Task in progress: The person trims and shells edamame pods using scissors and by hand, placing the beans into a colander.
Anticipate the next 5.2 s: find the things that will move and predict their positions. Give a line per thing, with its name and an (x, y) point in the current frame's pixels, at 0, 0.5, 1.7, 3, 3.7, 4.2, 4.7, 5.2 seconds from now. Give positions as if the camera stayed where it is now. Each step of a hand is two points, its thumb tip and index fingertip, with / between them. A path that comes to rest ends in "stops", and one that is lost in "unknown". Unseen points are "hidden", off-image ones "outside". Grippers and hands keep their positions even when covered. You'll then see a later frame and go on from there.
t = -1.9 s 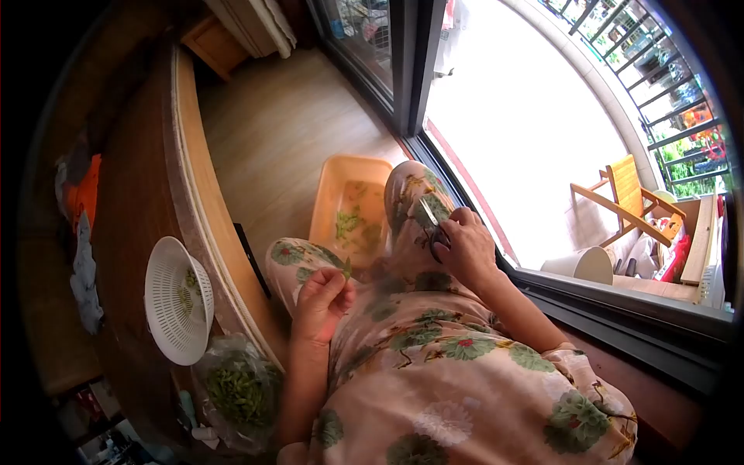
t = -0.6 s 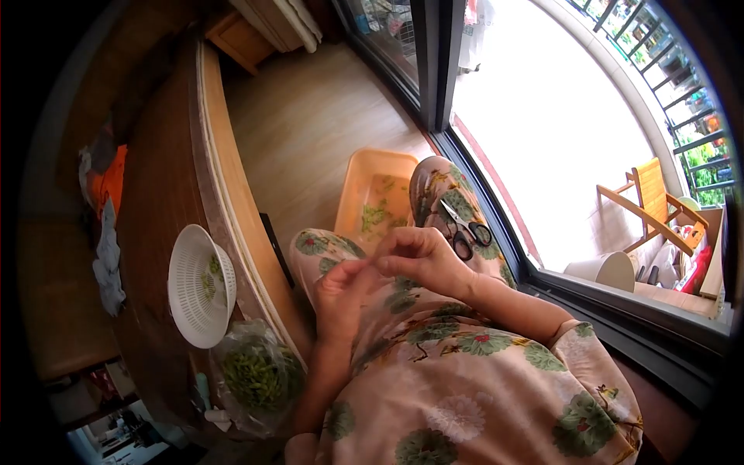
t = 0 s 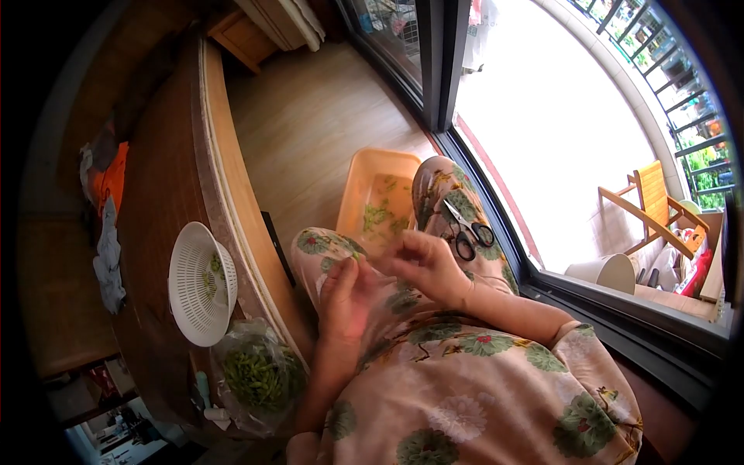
green edamame pod: (360, 257) (364, 261) (362, 256) (361, 255) (356, 258) (361, 256) (381, 233) (347, 264)
left hand: (346, 261)/(356, 260) (357, 265)/(366, 264) (363, 262)/(367, 265) (361, 263)/(364, 262) (357, 262)/(370, 269) (356, 261)/(368, 275) (353, 248)/(350, 238) (344, 275)/(342, 263)
right hand: (388, 264)/(388, 259) (373, 263)/(370, 260) (370, 257)/(363, 255) (369, 258)/(362, 258) (368, 265)/(362, 263) (370, 260)/(368, 252) (386, 232)/(385, 226) (361, 273)/(351, 260)

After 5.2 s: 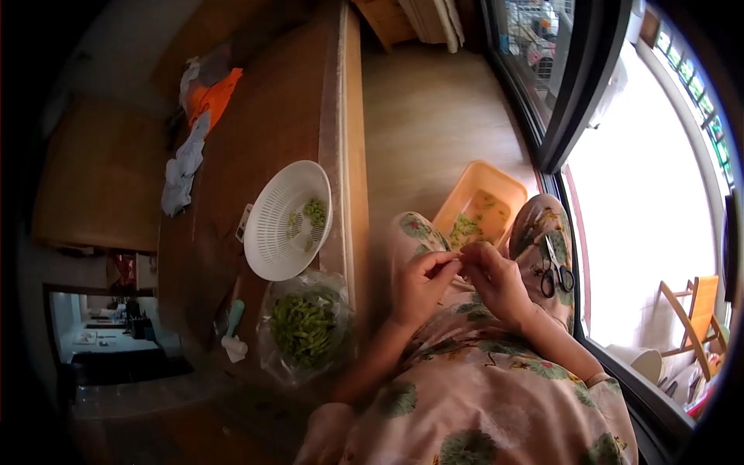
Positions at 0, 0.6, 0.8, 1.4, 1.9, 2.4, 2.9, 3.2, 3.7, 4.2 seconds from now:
black-handled scissors: (555, 270) (555, 270) (555, 270) (555, 270) (550, 265) (554, 263) (543, 276) (504, 290) (500, 282) (503, 284)
green edamame pod: hidden hidden hidden (306, 300) (446, 258) (481, 258) (478, 250) (479, 244) (477, 244) (483, 253)
left hand: (454, 264)/(454, 253) (282, 262)/(279, 253) (314, 324)/(313, 318) (307, 307)/(303, 301) (439, 256)/(446, 240) (473, 254)/(477, 242) (469, 252)/(473, 241) (469, 250)/(471, 238) (468, 253)/(468, 241) (477, 259)/(478, 249)
right hand: (471, 268)/(468, 252) (466, 279)/(460, 271) (463, 280)/(458, 274) (474, 279)/(469, 270) (559, 267)/(560, 263) (554, 285)/(568, 273) (550, 290)/(547, 262) (511, 295)/(508, 269) (505, 301)/(506, 268) (498, 296)/(500, 264)

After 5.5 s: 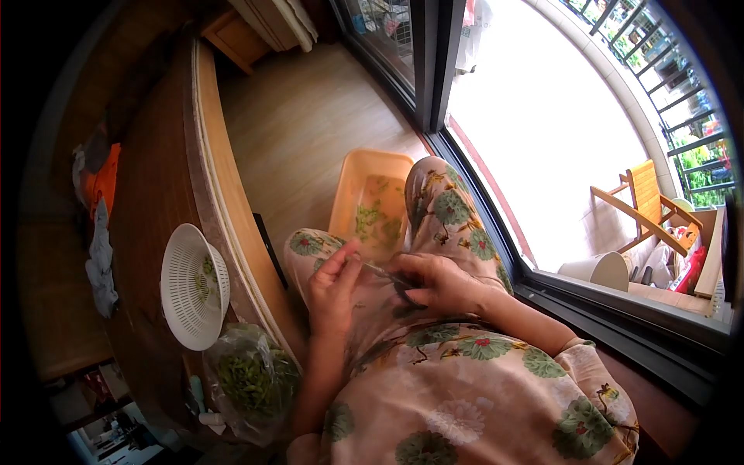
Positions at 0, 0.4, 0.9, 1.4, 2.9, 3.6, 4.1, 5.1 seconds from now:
black-handled scissors: (394, 280) (407, 274) (456, 221) (461, 228) stops
green edamame pod: (358, 256) (368, 256) (375, 254) (378, 254) (355, 262) (363, 269) (365, 268) (360, 272)
left hand: (355, 261)/(355, 244) (357, 267)/(359, 249) (365, 264)/(366, 249) (369, 261)/(371, 250) (354, 269)/(354, 255) (370, 275)/(377, 272) (366, 274)/(380, 285) (357, 276)/(370, 286)
right hand: (402, 300)/(393, 271) (413, 280)/(406, 256) (460, 244)/(467, 226) (398, 277)/(388, 250) (366, 256)/(365, 251) (371, 273)/(376, 277) (372, 266)/(374, 271) (375, 275)/(366, 265)

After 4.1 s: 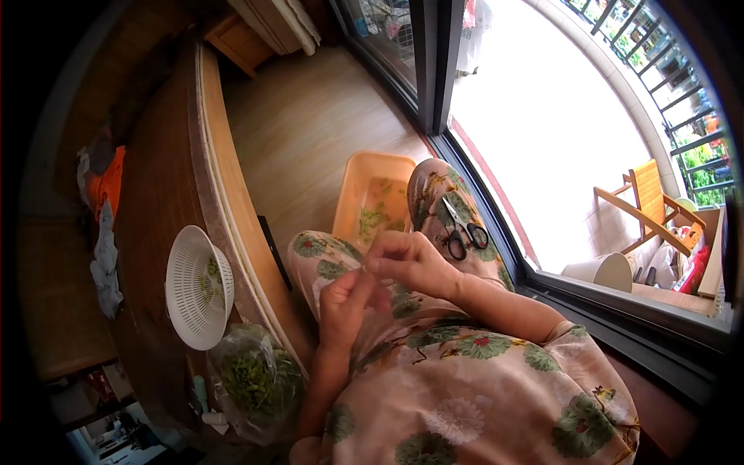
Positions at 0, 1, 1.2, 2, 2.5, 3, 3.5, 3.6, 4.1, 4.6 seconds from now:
green edamame pod: (366, 269) (361, 273) (362, 271) (339, 277) (326, 280) (360, 273) (362, 278) (364, 271) stops
left hand: (367, 275)/(381, 286) (358, 276)/(371, 287) (358, 279)/(370, 286) (354, 298)/(360, 300) (338, 285)/(345, 281) (353, 279)/(364, 282) (348, 277)/(367, 288) (358, 277)/(370, 279) (354, 274)/(362, 274) (346, 271)/(361, 272)
right hand: (372, 267)/(374, 271) (375, 275)/(367, 266) (373, 277)/(364, 269) (191, 298)/(183, 293) (335, 289)/(328, 279) (365, 275)/(363, 278) (367, 270)/(364, 276) (369, 270)/(367, 274) (364, 266)/(365, 271) (363, 267)/(362, 270)

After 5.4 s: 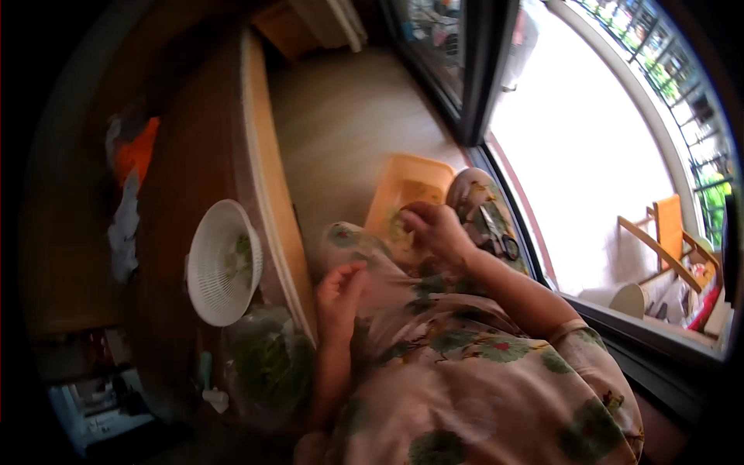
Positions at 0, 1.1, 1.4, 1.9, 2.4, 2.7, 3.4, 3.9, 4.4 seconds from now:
black-handled scissors: (498, 236) (498, 236) (498, 236) (495, 237) (493, 239) (496, 240) (482, 260) (425, 279) (423, 281)
green edamame pod: hidden hidden (266, 357) (303, 288) (372, 259) (386, 261) (381, 255) (386, 253) (397, 259)
left hand: (361, 274)/(362, 264) (262, 357)/(258, 353) (270, 357)/(264, 352) (309, 297)/(309, 289) (373, 265)/(379, 260) (383, 268)/(386, 255) (382, 265)/(387, 256) (386, 267)/(383, 262) (394, 271)/(390, 269)
right hand: (404, 215)/(404, 219) (408, 231)/(403, 225) (403, 240)/(398, 237) (453, 237)/(448, 234) (500, 256)/(504, 246) (499, 258)/(507, 240) (486, 269)/(480, 241) (441, 299)/(427, 268) (433, 296)/(421, 269)

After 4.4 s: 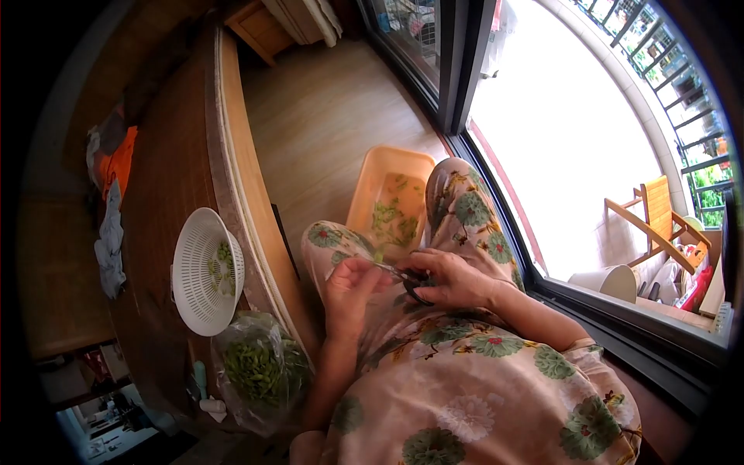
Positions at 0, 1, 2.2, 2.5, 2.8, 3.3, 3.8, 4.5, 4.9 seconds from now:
black-handled scissors: (406, 278) (422, 279) (479, 240) (488, 239) stops
green edamame pod: (378, 257) (393, 269) (396, 255) (410, 256) (410, 251) (402, 258) (403, 261) (384, 259) (391, 263)
left hand: (375, 270)/(372, 267) (385, 273)/(381, 273) (385, 266)/(387, 262) (392, 268)/(397, 262) (398, 271)/(400, 265) (378, 261)/(383, 260) (370, 259)/(378, 262) (372, 262)/(382, 260) (382, 267)/(390, 268)
right hand: (418, 293)/(403, 266) (433, 291)/(419, 270) (484, 250)/(481, 226) (409, 272)/(411, 268) (410, 267)/(411, 273) (413, 262)/(408, 269) (408, 276)/(408, 283) (394, 264)/(388, 256) (399, 270)/(398, 262)

